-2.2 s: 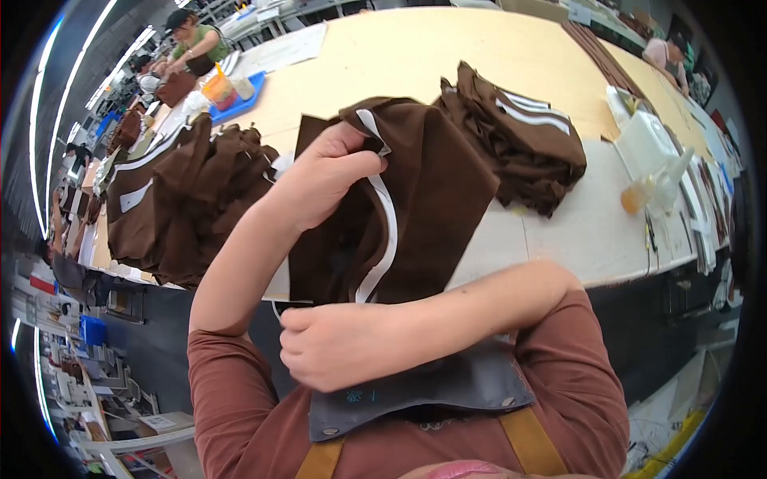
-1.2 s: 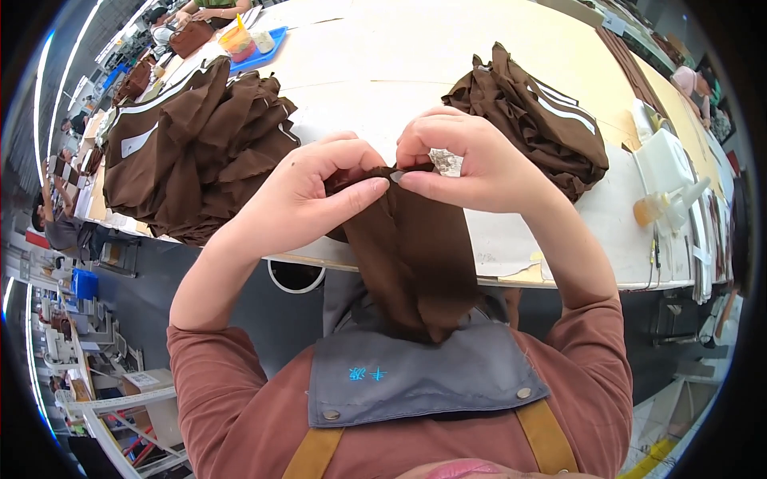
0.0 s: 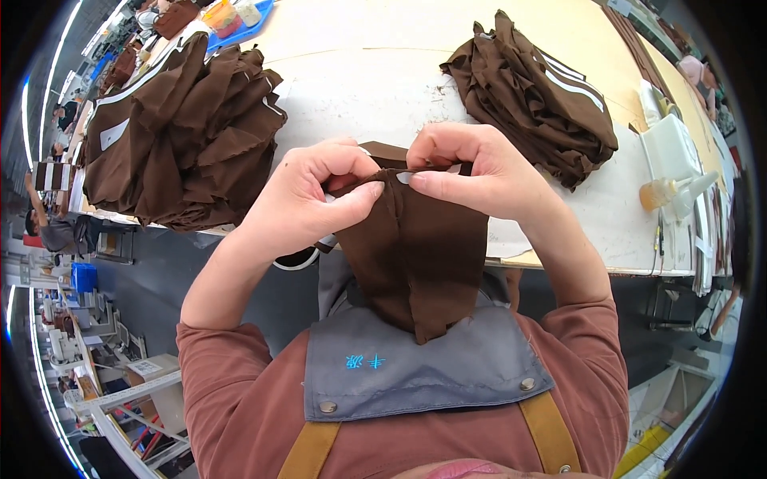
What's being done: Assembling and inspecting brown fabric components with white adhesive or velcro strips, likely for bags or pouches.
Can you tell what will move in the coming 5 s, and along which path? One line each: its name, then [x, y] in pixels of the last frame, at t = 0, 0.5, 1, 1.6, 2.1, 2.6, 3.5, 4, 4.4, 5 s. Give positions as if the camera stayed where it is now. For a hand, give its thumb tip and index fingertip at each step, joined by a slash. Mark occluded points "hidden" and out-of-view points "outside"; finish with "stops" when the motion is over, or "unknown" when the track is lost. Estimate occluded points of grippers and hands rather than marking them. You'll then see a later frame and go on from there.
brown fabric pouch lining with white strips: [413, 249] [409, 247] [416, 240] [418, 237] [416, 240] [419, 224] [433, 211] [413, 255] [412, 239] [506, 160]
left hand: [375, 192]/[372, 193] [372, 182]/[375, 183] [382, 204]/[382, 197] [385, 215]/[386, 210] [390, 208]/[387, 217] [387, 197]/[382, 204] [422, 190]/[424, 146] [359, 216]/[389, 190] [350, 202]/[386, 177] [434, 130]/[413, 59]
right hand: [416, 185]/[418, 178] [418, 198]/[418, 181] [416, 182]/[418, 192] [416, 214]/[418, 213] [420, 216]/[420, 215] [427, 196]/[418, 196] [467, 162]/[477, 140] [461, 159]/[461, 179] [448, 169]/[448, 173] [572, 47]/[551, 6]

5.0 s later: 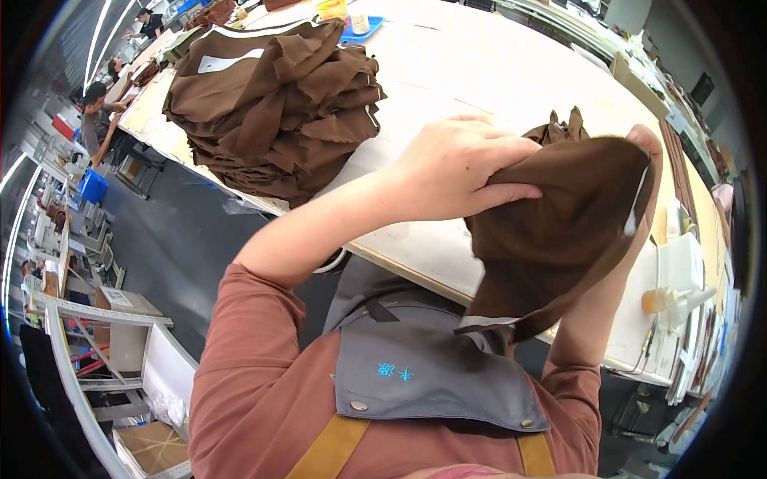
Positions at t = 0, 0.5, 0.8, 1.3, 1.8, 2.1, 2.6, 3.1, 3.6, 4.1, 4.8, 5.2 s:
brown fabric pouch lining with white strips: [557, 228] [229, 53] [210, 58] [317, 19] [317, 19] [317, 19] hidden hidden hidden hidden hidden hidden
brown fabric pouch lining with white strips: [566, 129] [566, 129] [566, 129] [636, 185] [666, 126] [513, 227] [545, 249] [542, 253] [546, 254] [528, 244] [507, 247] [473, 249]
left hand: [528, 185]/[535, 133] [182, 48]/[175, 48] [187, 83]/[174, 81] [314, 174]/[318, 168] [409, 242]/[412, 239] [389, 237]/[391, 238] [531, 242]/[535, 233] [545, 228]/[546, 220] [521, 214]/[527, 204] [515, 224]/[529, 207] [494, 242]/[500, 235] [464, 219]/[472, 212]
right hand: [630, 160]/[626, 128] [581, 201]/[588, 190] [583, 208]/[593, 196] [589, 179]/[604, 175] [619, 142]/[625, 133] [446, 253]/[448, 236] [544, 273]/[546, 268] [538, 270]/[540, 265] [545, 257]/[555, 256] [522, 262]/[532, 262] [518, 259]/[523, 234] [477, 248]/[472, 209]

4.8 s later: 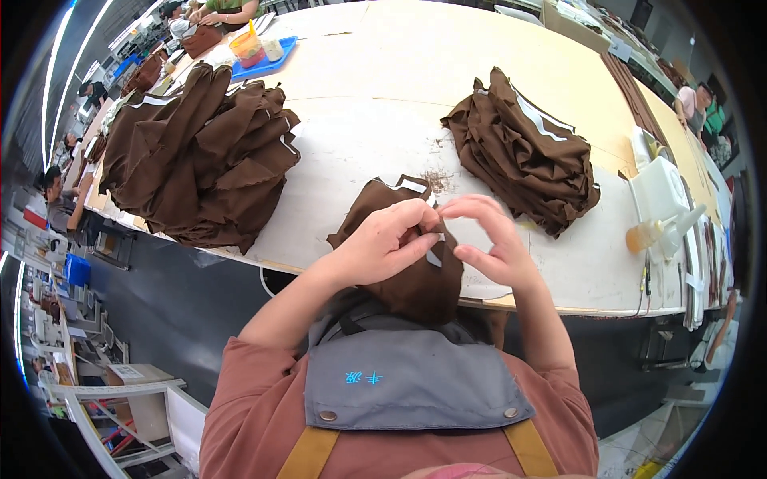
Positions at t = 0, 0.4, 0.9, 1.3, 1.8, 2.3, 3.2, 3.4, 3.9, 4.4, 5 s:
brown fabric pouch lining with white strips: [401, 254] [383, 264] [353, 254] [380, 258] [383, 267] [381, 269] [355, 229] [420, 194] [405, 249] [370, 263] [366, 252]
left hand: [427, 237]/[431, 228] [376, 228]/[382, 219] [331, 197]/[337, 181] [339, 215]/[345, 210] [359, 225]/[358, 234] [363, 219]/[360, 205] [384, 174]/[388, 138] [371, 171]/[401, 116] [351, 235]/[363, 217] [335, 236]/[335, 226] [343, 214]/[344, 213]
right hand: [455, 248]/[455, 220] [398, 253]/[386, 214] [373, 223]/[396, 200] [384, 207]/[389, 205] [386, 229]/[385, 230] [384, 253]/[383, 246] [303, 369]/[303, 357] [307, 358]/[283, 353] [392, 238]/[367, 169] [361, 248]/[362, 217] [375, 211]/[384, 216]

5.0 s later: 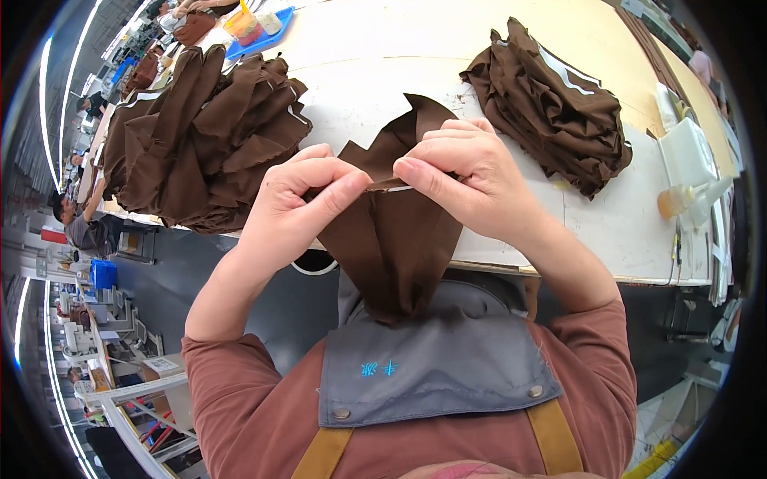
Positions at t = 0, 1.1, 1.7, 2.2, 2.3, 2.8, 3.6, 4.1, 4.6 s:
brown fabric pouch lining with white strips: [393, 228] [401, 237] [328, 114] [136, 154] [139, 151] [155, 136] stops
brown fabric pouch lining with white strips: [563, 84] [563, 84] [563, 84] [563, 84] [563, 84] [548, 61] [483, 190] [502, 201] [482, 212]
left hand: [362, 188]/[364, 187] [387, 198]/[386, 202] [143, 15]/[139, 1] [171, 156]/[150, 133] [135, 156]/[118, 144] [183, 223]/[180, 219] [503, 144]/[503, 126] [484, 183]/[495, 178] [467, 210]/[465, 201]
right hand: [399, 182]/[410, 186] [404, 201]/[405, 203] [454, 61]/[463, 14] [527, 134]/[530, 119] [538, 128]/[543, 113] [550, 49]/[552, 48] [491, 245]/[496, 236] [534, 200]/[549, 179] [485, 226]/[492, 200]

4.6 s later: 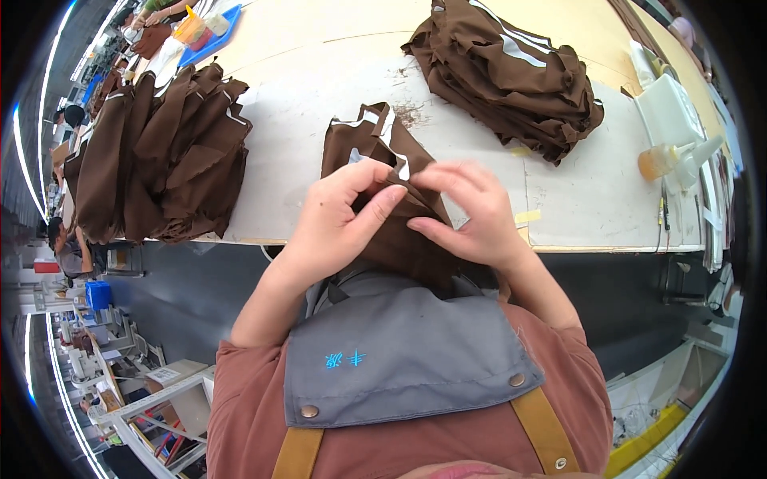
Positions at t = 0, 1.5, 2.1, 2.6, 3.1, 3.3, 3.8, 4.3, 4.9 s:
brown fabric pouch lining with white strips: [389, 198] [269, 231] [318, 174] [294, 157] [262, 173] [264, 227] [213, 313] [221, 299] [228, 284]
left hand: [395, 193]/[393, 184] [313, 197]/[321, 201] [336, 155]/[367, 207] [326, 94]/[330, 58] [270, 181]/[282, 145] [245, 218]/[275, 166] [247, 231]/[260, 190] [243, 181]/[248, 167] [274, 187]/[273, 186]
right hand: [422, 208]/[425, 178] [350, 194]/[352, 193] [326, 288]/[336, 284] [301, 336]/[306, 327] [326, 110]/[283, 79] [247, 113]/[240, 139] [283, 229]/[282, 185] [291, 190]/[294, 159] [313, 175]/[316, 171]

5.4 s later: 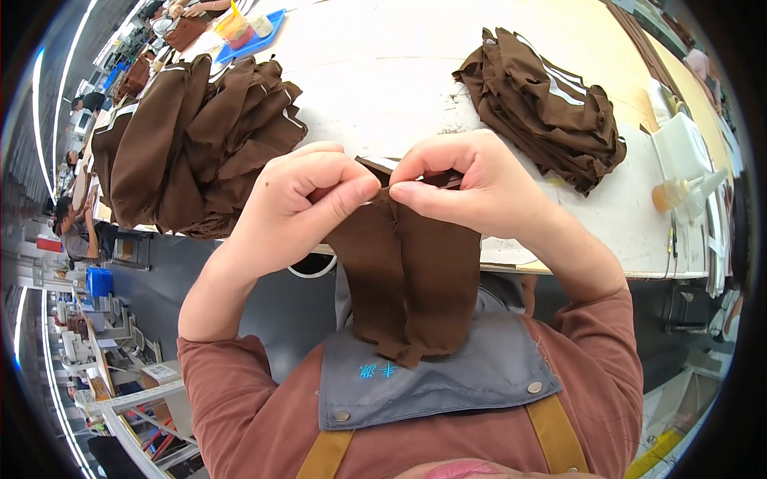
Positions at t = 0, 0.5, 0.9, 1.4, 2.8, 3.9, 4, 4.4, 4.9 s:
brown fabric pouch lining with white strips: [405, 269] [409, 266] [416, 264] [426, 153] hidden [163, 145] stops
brown fabric pouch lining with white strips: [561, 93] [561, 93] [561, 93] [561, 93] [556, 63] [459, 213] [466, 214] [481, 229] [440, 257]
brown fabric pouch lining with white strips: hidden hidden hidden hidden hidden [480, 109] [483, 112] [529, 111] [529, 111]
left hand: [369, 195]/[364, 196] [359, 184]/[372, 200] [375, 206]/[379, 202] [433, 166]/[387, 65] unknown
right hand: [402, 197]/[400, 196] [409, 185]/[403, 196] [417, 200]/[416, 203] [426, 10]/[421, 12] [566, 53]/[562, 51] [505, 126]/[523, 95] [510, 112]/[520, 90] [590, 100]/[601, 86] [414, 200]/[395, 162]

